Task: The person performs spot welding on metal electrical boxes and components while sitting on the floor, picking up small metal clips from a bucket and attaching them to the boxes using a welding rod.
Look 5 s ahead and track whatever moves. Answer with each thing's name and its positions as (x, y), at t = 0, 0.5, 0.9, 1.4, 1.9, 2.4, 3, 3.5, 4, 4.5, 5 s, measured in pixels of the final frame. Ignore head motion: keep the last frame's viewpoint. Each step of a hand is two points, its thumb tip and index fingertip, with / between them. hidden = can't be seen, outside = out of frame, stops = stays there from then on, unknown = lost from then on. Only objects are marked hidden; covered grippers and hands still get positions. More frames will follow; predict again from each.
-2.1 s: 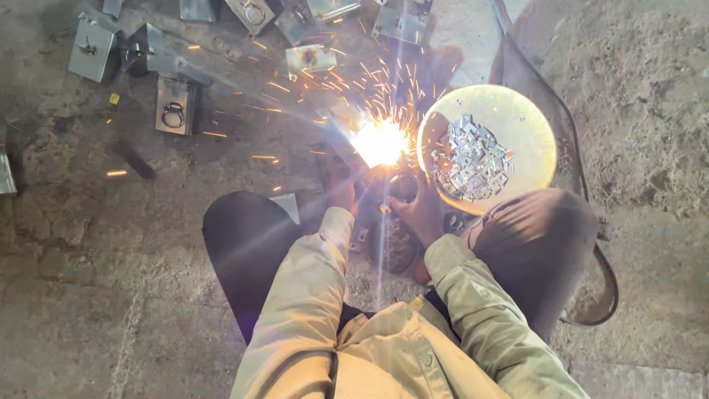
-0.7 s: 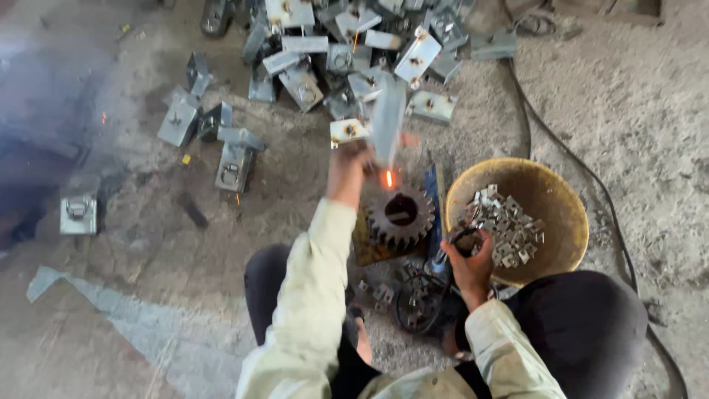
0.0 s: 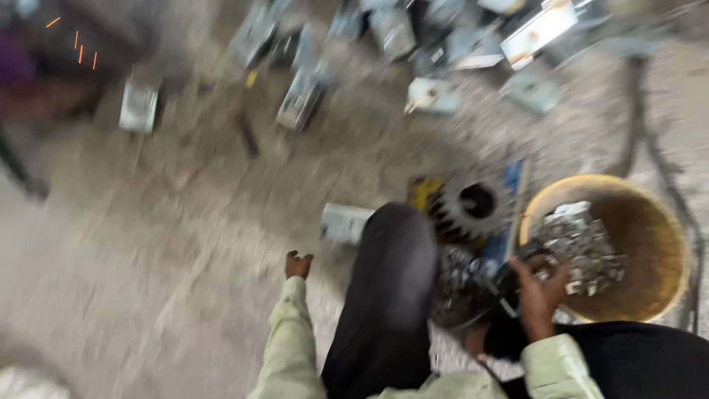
galvanized metal box: (346, 224) (346, 224) (336, 203) (319, 150) (497, 151) (502, 185) (513, 186) stops
welding electrode holder with cable: (532, 269) (522, 224) (530, 229) (542, 256) (607, 277) outside outside outside outside outside (645, 262)
small metal clip: hidden hidden hidden hidden hidden hidden hidden (541, 236) (552, 227) (552, 230) (471, 230)
left hand: (314, 248)/(295, 242) (325, 222)/(324, 198) (330, 221)/(312, 201) (327, 181)/(320, 171) (471, 187)/(456, 139) (510, 201)/(518, 171) (551, 276)/(572, 260) (552, 245)/(551, 236) (554, 233)/(564, 231) (563, 240)/(568, 230) (479, 232)/(479, 226)
right hand: (513, 260)/(544, 250) (509, 233)/(544, 223) (515, 232)/(550, 225) (527, 250)/(559, 244) (607, 279)/(640, 276) outside outside outside outside outside (648, 267)/(665, 256)

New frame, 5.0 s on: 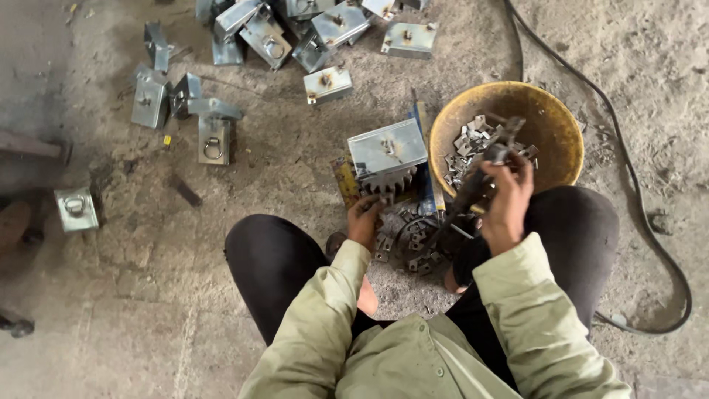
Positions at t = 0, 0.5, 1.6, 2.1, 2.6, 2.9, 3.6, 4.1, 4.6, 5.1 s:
welding electrode holder with cable: (487, 164) (414, 191) (395, 190) (388, 198) (387, 200) (386, 200) (381, 202) (398, 191) (444, 182) (499, 178)
small metal clip: (376, 203) (348, 199) (357, 175) (359, 178) (360, 178) stops
left hand: (382, 201)/(382, 196) (366, 197)/(362, 192) (366, 185)/(364, 190) (365, 185)/(362, 187) (366, 185)/(362, 188) (365, 190)/(365, 188) (363, 188)/(356, 182) (367, 186)/(361, 185) (358, 192)/(360, 197) (446, 170)/(438, 146)
right hand: (488, 168)/(502, 151) (402, 197)/(423, 180) (383, 207)/(406, 185) (373, 215)/(399, 187) (371, 218)/(395, 189) (370, 218)/(393, 191) (367, 218)/(391, 186) (380, 206)/(409, 180) (423, 190)/(461, 171) (475, 179)/(517, 170)

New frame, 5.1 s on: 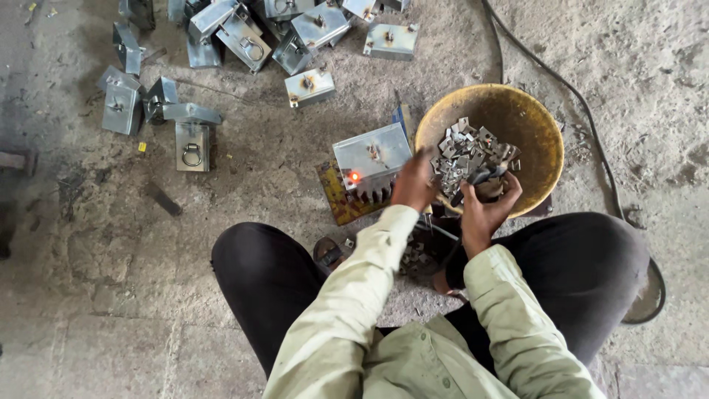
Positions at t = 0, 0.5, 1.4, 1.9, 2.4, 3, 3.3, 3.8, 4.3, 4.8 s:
welding electrode holder with cable: (485, 181) (461, 185) (417, 201) (416, 200) (413, 200) (416, 200) (415, 197) (467, 181) (618, 164) (678, 159)
small metal clip: (350, 182) (371, 203) (328, 146) (326, 147) hidden hidden hidden (337, 143) (390, 123) (390, 123)
left hand: (433, 173)/(424, 149) (332, 165)/(329, 176) (367, 187)/(364, 180) (362, 190)/(355, 183) (368, 190)/(360, 182) (367, 186)/(365, 178) (367, 189)/(362, 180) (374, 186)/(371, 181) (414, 180)/(417, 193) (511, 157)/(504, 122)
right hand: (462, 182)/(502, 173) (442, 192)/(476, 176) (404, 216)/(429, 185) (402, 215)/(428, 186) (402, 212)/(427, 182) (402, 212)/(422, 183) (401, 211)/(425, 183) (453, 182)/(484, 164) (611, 172)/(639, 149) (684, 165)/(691, 150)

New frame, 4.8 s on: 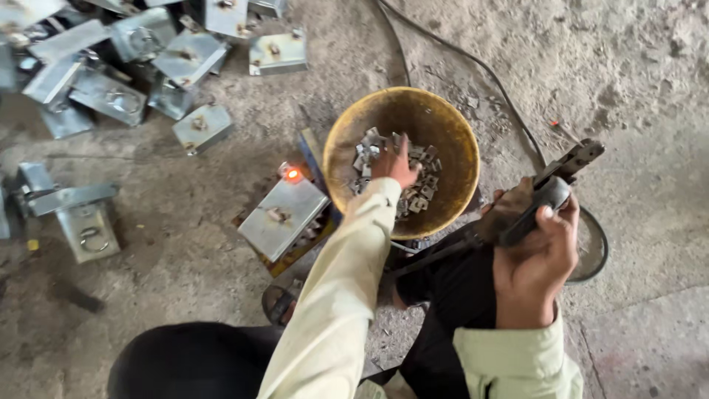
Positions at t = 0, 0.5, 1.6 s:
welding electrode holder with cable: (543, 199) (525, 178) (477, 207)
left hand: (417, 169)/(400, 133) (392, 173)/(370, 153) (361, 187)/(363, 188)
right hand: (547, 212)/(556, 182) (521, 194)/(532, 162) (474, 220)/(489, 188)

